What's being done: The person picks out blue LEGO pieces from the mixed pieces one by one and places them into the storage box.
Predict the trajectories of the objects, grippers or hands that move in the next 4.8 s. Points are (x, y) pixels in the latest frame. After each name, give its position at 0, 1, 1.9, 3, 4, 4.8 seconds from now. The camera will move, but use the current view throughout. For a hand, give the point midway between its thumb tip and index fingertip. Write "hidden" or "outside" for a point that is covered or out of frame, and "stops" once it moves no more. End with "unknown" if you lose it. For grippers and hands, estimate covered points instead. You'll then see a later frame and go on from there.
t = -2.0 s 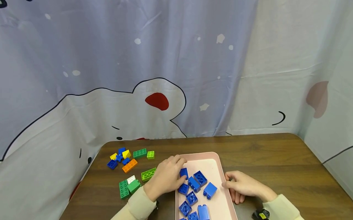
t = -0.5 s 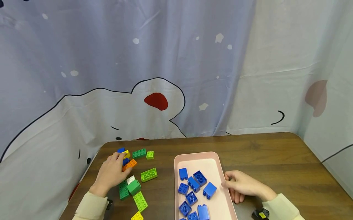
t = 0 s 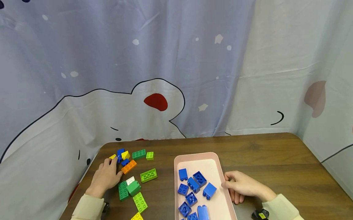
small blue LEGO brick: hidden (116, 170) (153, 168) (189, 171) stops
left hand: (119, 164) (117, 166) (154, 166) (189, 167) (167, 160) (129, 156)

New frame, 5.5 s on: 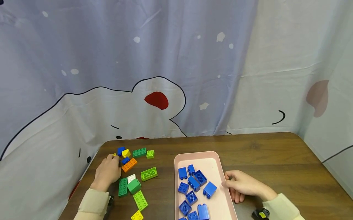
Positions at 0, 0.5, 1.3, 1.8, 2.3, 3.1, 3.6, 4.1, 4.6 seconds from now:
small blue LEGO brick: hidden (116, 172) (121, 171) (148, 172) (172, 183) (181, 198) stops
left hand: (119, 162) (114, 170) (122, 169) (148, 170) (173, 181) (186, 192) (185, 190) (171, 176) (146, 160)

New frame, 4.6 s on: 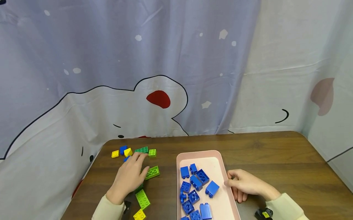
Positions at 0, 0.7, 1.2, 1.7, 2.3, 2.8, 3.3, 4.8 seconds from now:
small blue LEGO brick: (126, 159) hidden hidden (122, 168) (121, 170) (144, 173) (176, 182) (207, 200)
left hand: (148, 159) (135, 158) (130, 159) (121, 167) (122, 168) (144, 171) (178, 180) (204, 190)

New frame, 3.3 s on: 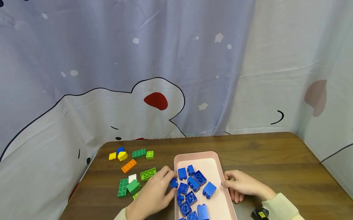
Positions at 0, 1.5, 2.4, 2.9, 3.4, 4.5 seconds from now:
small blue LEGO brick: (174, 183) (204, 200) stops
left hand: (176, 181) (202, 190) (149, 157) (129, 148) (121, 150) (119, 153)

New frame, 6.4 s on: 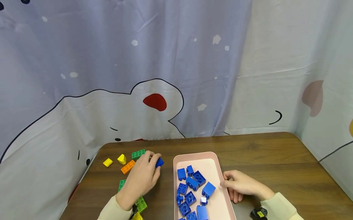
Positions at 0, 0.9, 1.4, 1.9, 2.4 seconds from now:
square blue LEGO brick: (159, 163) (214, 204) (223, 215) stops
left hand: (159, 159) (213, 200) (219, 205) (202, 193) (176, 176)

